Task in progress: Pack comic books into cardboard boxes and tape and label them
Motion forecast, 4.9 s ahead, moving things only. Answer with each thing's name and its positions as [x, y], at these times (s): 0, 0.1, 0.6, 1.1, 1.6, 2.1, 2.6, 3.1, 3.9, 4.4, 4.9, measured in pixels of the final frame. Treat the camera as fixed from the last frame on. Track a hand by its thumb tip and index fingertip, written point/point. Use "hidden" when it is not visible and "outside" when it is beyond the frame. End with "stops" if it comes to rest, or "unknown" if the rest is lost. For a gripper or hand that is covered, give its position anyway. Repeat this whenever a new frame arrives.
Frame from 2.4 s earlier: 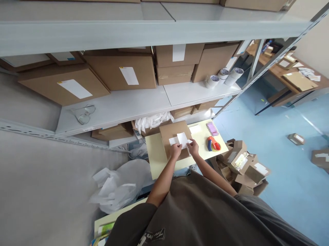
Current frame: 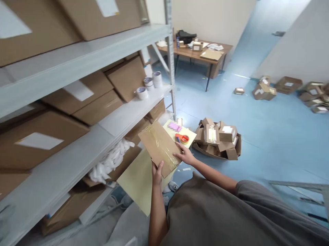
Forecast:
taped cardboard box: [160, 147] [169, 142] [227, 139] [259, 149] [248, 159] [248, 159] [248, 159] [248, 159] [248, 159] hidden hidden
orange and blue tape dispenser: [181, 139] [181, 139] [181, 139] [181, 139] [181, 139] [181, 139] [181, 139] [181, 138] [179, 132] [166, 140] [155, 129]
left hand: [162, 161]/[155, 153] [175, 154]/[167, 146] [250, 140]/[241, 133] [286, 142]/[272, 132] [260, 128]/[250, 122] [208, 132]/[199, 128] [170, 150]/[162, 148] [176, 148]/[171, 147] [170, 139]/[167, 138] [155, 142]/[157, 143] [138, 134]/[141, 132]
right hand: [173, 154]/[174, 142] [186, 149]/[187, 138] [260, 145]/[261, 140] [306, 151]/[311, 149] [280, 132]/[280, 126] [220, 127]/[217, 120] [183, 140]/[181, 132] [182, 141]/[183, 139] [182, 137]/[181, 132] [169, 145]/[167, 139] [159, 132]/[156, 127]

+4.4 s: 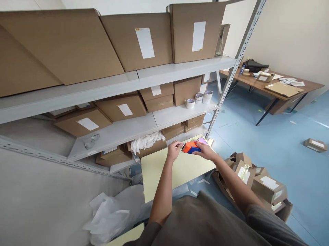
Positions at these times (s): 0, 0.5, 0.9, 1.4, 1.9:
orange and blue tape dispenser: [191, 147] [187, 133] [186, 125] [180, 111] [182, 110]
left hand: [183, 143]/[183, 144] [174, 130]/[176, 130] [174, 125]/[174, 124] [170, 133]/[162, 129] [163, 152]/[160, 147]
right hand: [192, 153]/[192, 147] [189, 137]/[189, 133] [188, 129]/[187, 125] [180, 114]/[179, 113] [168, 130]/[164, 125]

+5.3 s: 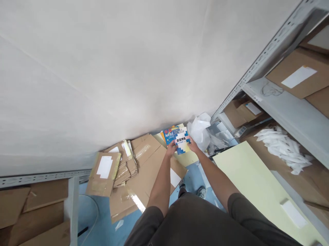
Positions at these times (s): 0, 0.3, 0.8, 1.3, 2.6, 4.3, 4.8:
blue, white and yellow book: [181, 139] [201, 142] [306, 188] outside outside [243, 153] [243, 150]
left hand: [180, 145]/[179, 140] [194, 148]/[194, 138] [269, 175]/[263, 155] [317, 197]/[310, 178] [313, 183]/[318, 169] [233, 160]/[234, 153] [240, 151]/[242, 145]

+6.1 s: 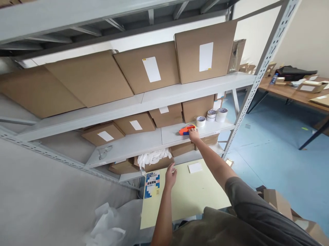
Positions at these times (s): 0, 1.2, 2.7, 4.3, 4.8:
orange and blue tape dispenser: [187, 130] hidden hidden [213, 185] [213, 185]
white foam wrapping sheet: hidden hidden [111, 232] [115, 202] [159, 196]
left hand: [177, 168]/[175, 162] [171, 195]/[170, 188] outside [94, 232]/[101, 229] [126, 215]/[125, 219]

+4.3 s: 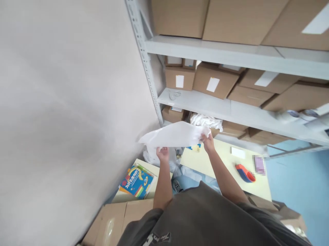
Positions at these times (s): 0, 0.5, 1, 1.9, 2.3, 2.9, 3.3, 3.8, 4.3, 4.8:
blue, white and yellow book: [194, 147] [194, 147] [194, 147] [194, 147] [194, 147] [194, 147] [194, 147] [194, 147] [180, 127] [189, 138]
white foam wrapping sheet: [175, 135] [207, 152] [218, 156] [205, 155] [208, 160] [211, 163] [211, 160] stops
left hand: [159, 144]/[162, 145] [181, 148]/[179, 149] [197, 151]/[195, 151] [212, 160]/[210, 162] [211, 172]/[210, 165] [207, 168]/[204, 159] [199, 165]/[198, 160] [191, 138]/[189, 137] [176, 128]/[176, 128] [184, 135]/[183, 136]
right hand: [202, 134]/[204, 130] [245, 161]/[243, 158] [258, 168]/[253, 168] [237, 166]/[236, 169] [237, 171]/[242, 171] [223, 173]/[223, 166] [206, 162]/[205, 156] [203, 160]/[203, 156] [204, 160]/[206, 155] [205, 159]/[205, 153]

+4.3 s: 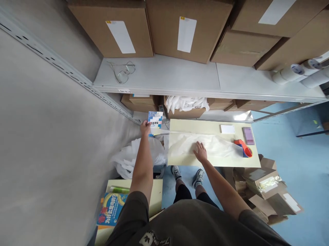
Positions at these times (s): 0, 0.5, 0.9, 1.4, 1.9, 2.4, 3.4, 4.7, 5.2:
blue, white and yellow book: [155, 123] [171, 138] [177, 140] [179, 140] [194, 139] [195, 141] [206, 144] [217, 142] [207, 139]
white foam wrapping sheet: [199, 146] [199, 146] [199, 146] [207, 148] [212, 148] [210, 151] [209, 145] [211, 146] [200, 145]
left hand: [151, 123]/[150, 122] [163, 133]/[163, 134] [171, 144]/[165, 141] [172, 145]/[171, 143] [195, 151]/[198, 146] [189, 150]/[189, 144] [212, 154]/[207, 146] [219, 154]/[217, 148] [197, 149]/[196, 143]
right hand: [195, 150]/[195, 143] [196, 150]/[194, 141] [198, 152]/[195, 143] [188, 148]/[188, 142] unknown

